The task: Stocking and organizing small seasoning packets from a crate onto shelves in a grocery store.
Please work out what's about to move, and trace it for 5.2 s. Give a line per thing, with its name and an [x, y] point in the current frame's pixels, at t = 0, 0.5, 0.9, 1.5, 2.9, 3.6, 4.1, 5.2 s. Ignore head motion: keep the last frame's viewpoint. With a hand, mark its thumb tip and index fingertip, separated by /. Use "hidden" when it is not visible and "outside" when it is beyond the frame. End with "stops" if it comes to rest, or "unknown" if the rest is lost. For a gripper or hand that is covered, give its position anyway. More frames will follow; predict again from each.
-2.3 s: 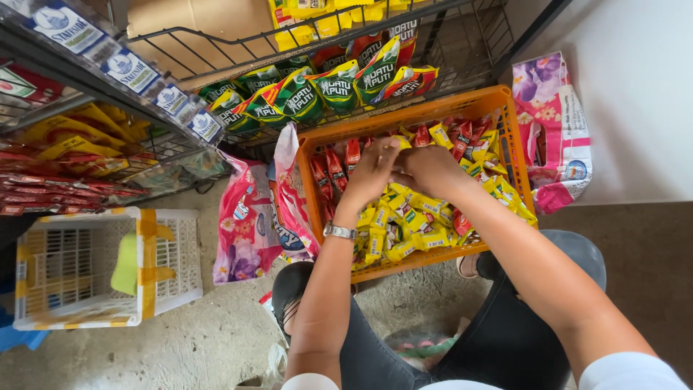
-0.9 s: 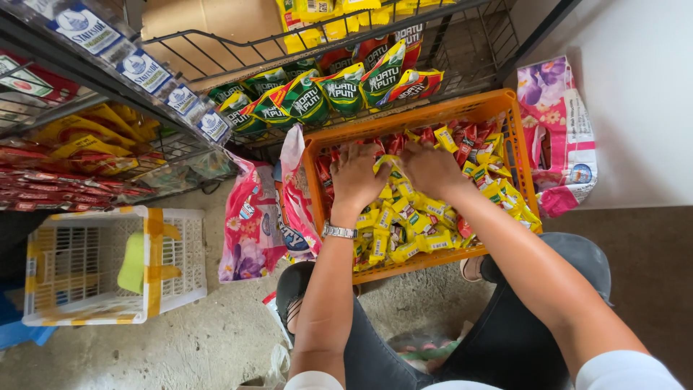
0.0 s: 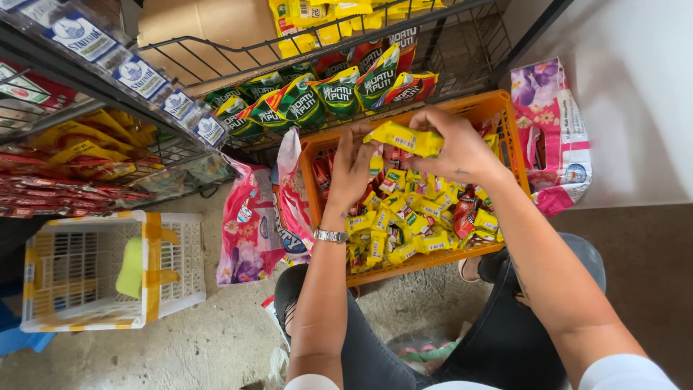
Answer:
yellow seasoning packet strip: [406, 139] [407, 154] [388, 146] [327, 149] [416, 155] [395, 136] [384, 132] outside
left hand: [372, 143]/[374, 129] [384, 156]/[386, 162] [387, 159]/[378, 134] [260, 149]/[257, 128] [403, 159]/[401, 144] [391, 148]/[386, 135] [380, 143]/[373, 130] outside
right hand: [409, 159]/[416, 129] [437, 146]/[431, 147] [418, 153]/[408, 152] [415, 190]/[408, 158] [426, 160]/[420, 143] [412, 148]/[411, 120] [385, 153]/[395, 111] outside

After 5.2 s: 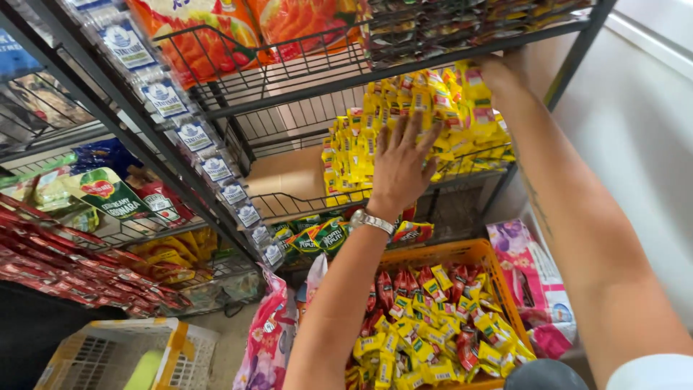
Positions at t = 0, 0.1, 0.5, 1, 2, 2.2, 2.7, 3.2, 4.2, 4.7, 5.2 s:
yellow seasoning packet strip: [474, 95] [462, 98] [467, 118] [415, 166] hidden hidden hidden hidden hidden hidden hidden
yellow seasoning packet strip: hidden hidden hidden hidden [410, 322] [409, 302] [416, 288] [405, 281] [403, 120] [423, 107] [406, 176]
left hand: [435, 160]/[439, 120] [438, 160]/[442, 121] [445, 165]/[446, 126] [414, 230]/[412, 202] [406, 330]/[406, 309] [410, 315]/[407, 295] [401, 296]/[399, 282] [400, 288]/[403, 271] [417, 173]/[415, 134] [422, 169]/[423, 122] [403, 240]/[403, 214]
right hand: [472, 58]/[477, 45] [457, 63]/[461, 51] [434, 91]/[443, 92] [487, 176]/[484, 180] [413, 327]/[416, 322] [413, 302]/[409, 299] [427, 284]/[425, 284] [408, 292]/[410, 283] [447, 75]/[454, 65] [433, 72]/[446, 51] unknown

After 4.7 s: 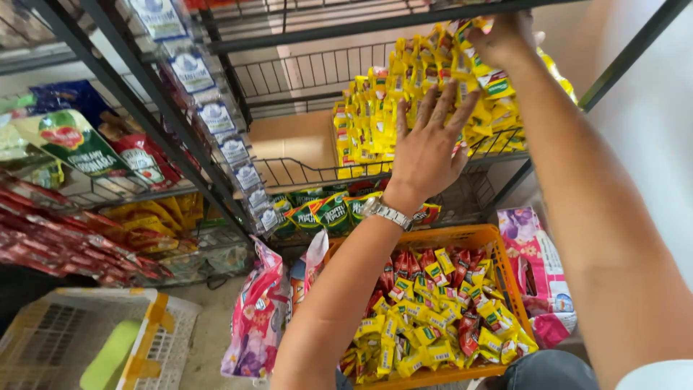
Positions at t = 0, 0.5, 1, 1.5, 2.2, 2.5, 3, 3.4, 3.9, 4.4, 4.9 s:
yellow seasoning packet strip: [487, 67] [450, 155] hidden hidden hidden hidden hidden hidden hidden hidden hidden
yellow seasoning packet strip: hidden hidden [403, 305] [404, 304] [419, 267] [404, 266] [375, 264] [387, 259] [428, 271] [433, 264] [399, 273]
left hand: [461, 148]/[477, 89] [435, 233]/[441, 202] [399, 316]/[398, 298] [396, 311]/[394, 290] [403, 289]/[401, 270] [391, 272]/[391, 252] [350, 260]/[352, 241] [349, 256]/[351, 243] [407, 304]/[409, 303] [389, 283]/[391, 258] [364, 260]/[357, 254]

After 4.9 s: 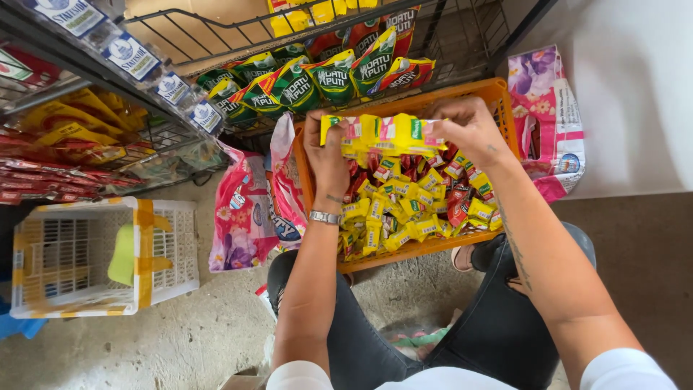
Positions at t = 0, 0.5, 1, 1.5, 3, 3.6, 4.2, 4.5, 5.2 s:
yellow seasoning packet strip: [384, 133] [369, 147] [376, 142] outside outside outside outside stops
left hand: [339, 124]/[329, 118] [383, 148]/[369, 134] [387, 151]/[370, 120] [306, 80]/[249, 25] [258, 70]/[235, 34] [264, 80]/[247, 53] [310, 101]/[293, 63] [363, 131]/[364, 99] [405, 147]/[379, 115]
right hand: [431, 126]/[436, 134] [387, 168]/[380, 125] [383, 166]/[377, 157] outside outside outside [341, 58]/[333, 45] [414, 160]/[405, 151] [380, 207]/[369, 194]

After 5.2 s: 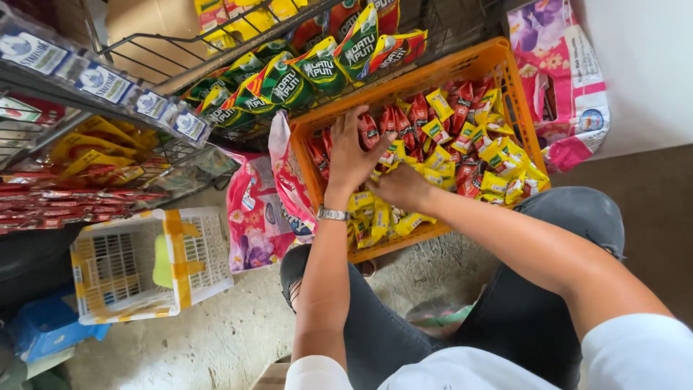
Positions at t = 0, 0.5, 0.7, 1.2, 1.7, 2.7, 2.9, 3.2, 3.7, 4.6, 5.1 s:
yellow seasoning packet strip: [377, 182] [401, 125] [423, 97] [344, 131] [360, 138] [395, 108] [395, 97] [269, 53] outside outside outside
left hand: [393, 137]/[365, 108] [408, 145]/[409, 128] [400, 147]/[401, 150] [305, 125]/[314, 109] [322, 133]/[333, 109] [348, 129]/[345, 109] [358, 123]/[353, 101] [291, 103]/[280, 87] [201, 57]/[130, 17] [251, 83]/[185, 38] [273, 122]/[239, 100]
right hand: [382, 194]/[370, 183] [414, 124]/[414, 106] [449, 70]/[455, 58] [410, 148]/[404, 129] [387, 179]/[376, 132] [417, 95]/[413, 89] [399, 76]/[410, 44] [250, 40]/outside outside outside outside

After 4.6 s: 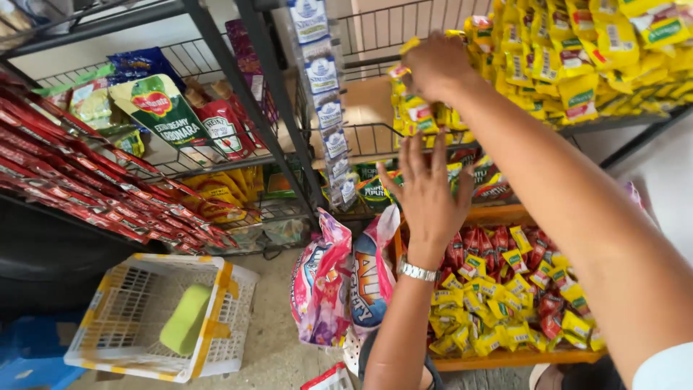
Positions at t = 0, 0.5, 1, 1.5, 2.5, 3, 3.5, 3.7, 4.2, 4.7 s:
yellow seasoning packet strip: [414, 100] [416, 97] [416, 81] [422, 93] [430, 97] stops
yellow seasoning packet strip: hidden hidden hidden hidden hidden [487, 275] [496, 266] [503, 240] [544, 232] [520, 223]
left hand: [467, 169]/[438, 134] [458, 199]/[443, 178] [463, 202]/[455, 185] [458, 198]/[453, 182] [466, 204]/[459, 188] [472, 289]/[470, 274] [493, 270]/[489, 253] [494, 245]/[499, 234] [516, 256]/[514, 244] [457, 213]/[459, 210]
right hand: [412, 83]/[416, 73] [441, 103]/[442, 98] [376, 103]/[383, 93] [413, 63]/[419, 49] [472, 118]/[459, 118] [506, 284]/[496, 269] [505, 284]/[498, 255] [510, 256]/[507, 241] [560, 218]/[552, 228] [576, 237]/[561, 237]

